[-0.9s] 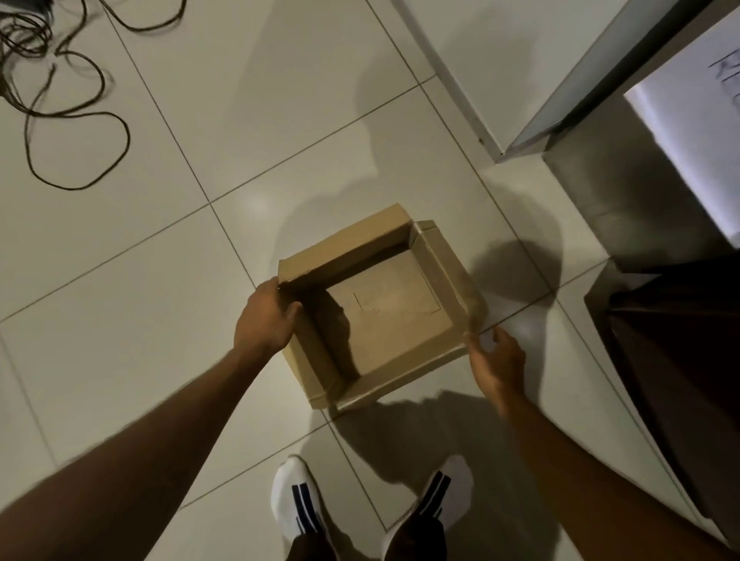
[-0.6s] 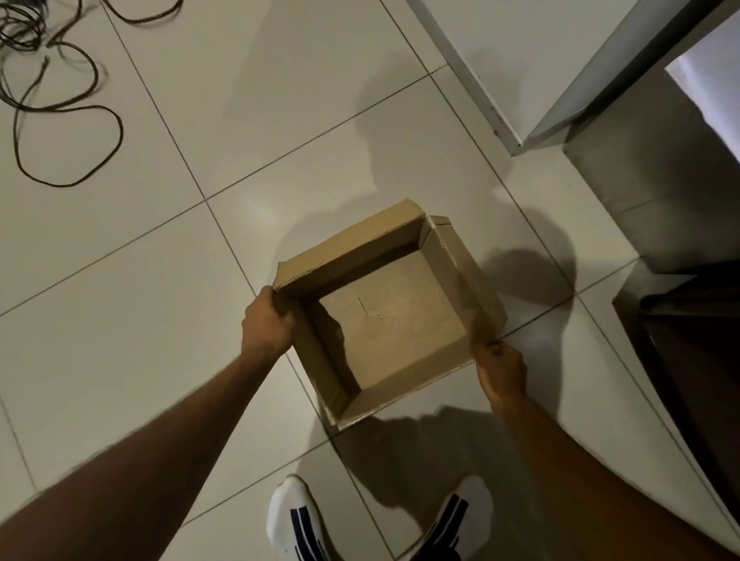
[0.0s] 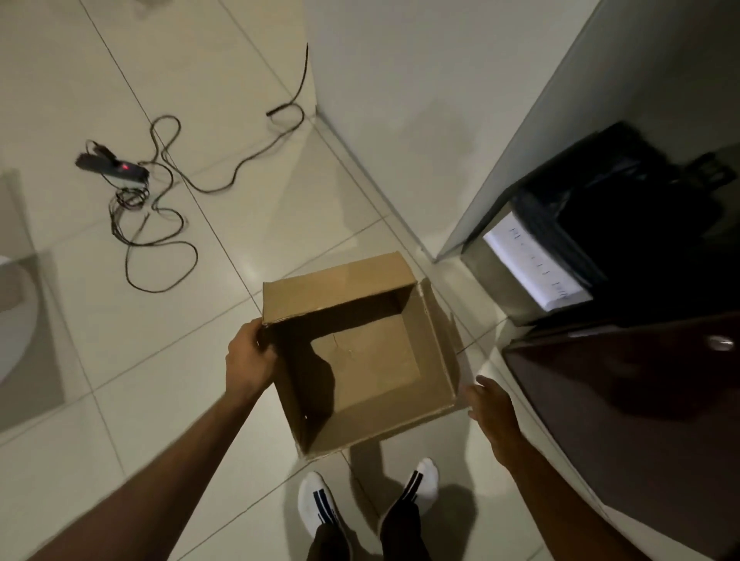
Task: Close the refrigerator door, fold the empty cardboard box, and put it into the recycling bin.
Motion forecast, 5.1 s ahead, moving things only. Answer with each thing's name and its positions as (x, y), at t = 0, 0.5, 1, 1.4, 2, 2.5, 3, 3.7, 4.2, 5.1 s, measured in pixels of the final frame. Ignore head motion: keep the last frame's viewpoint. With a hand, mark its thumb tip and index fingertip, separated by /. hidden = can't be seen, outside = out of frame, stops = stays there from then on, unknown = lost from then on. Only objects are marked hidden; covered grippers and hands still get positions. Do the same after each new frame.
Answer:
brown cardboard box: (358, 356) (256, 516) outside outside hidden hidden hidden hidden hidden hidden
left hand: (273, 339)/(271, 321) outside unknown
right hand: (464, 392)/(465, 393) (526, 528)/(614, 365) outside outside unknown

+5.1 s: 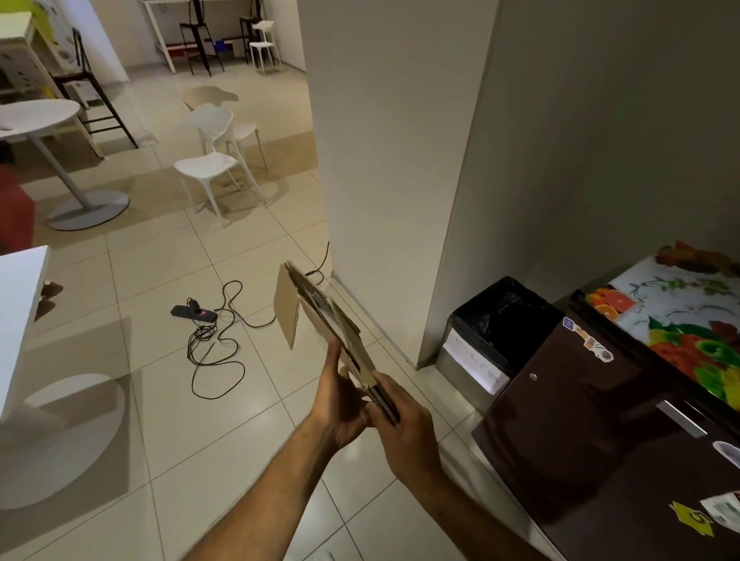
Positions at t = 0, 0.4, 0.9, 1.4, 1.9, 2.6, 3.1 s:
brown cardboard box: (335, 335) (384, 362) (419, 339) (447, 295) (502, 261) (516, 289) (510, 310)
left hand: (345, 338)/(372, 360) (381, 361)/(405, 386) (424, 329)/(414, 358) (452, 284)/(452, 312) (498, 262)/(502, 282) (511, 286)/(516, 299) (511, 308)/(506, 319)
right hand: (362, 411)/(369, 378) (382, 383)/(387, 377) (422, 329)/(412, 336) (456, 284)/(438, 299) (516, 247)/(489, 270) (525, 289)/(510, 289) (516, 309)/(504, 317)

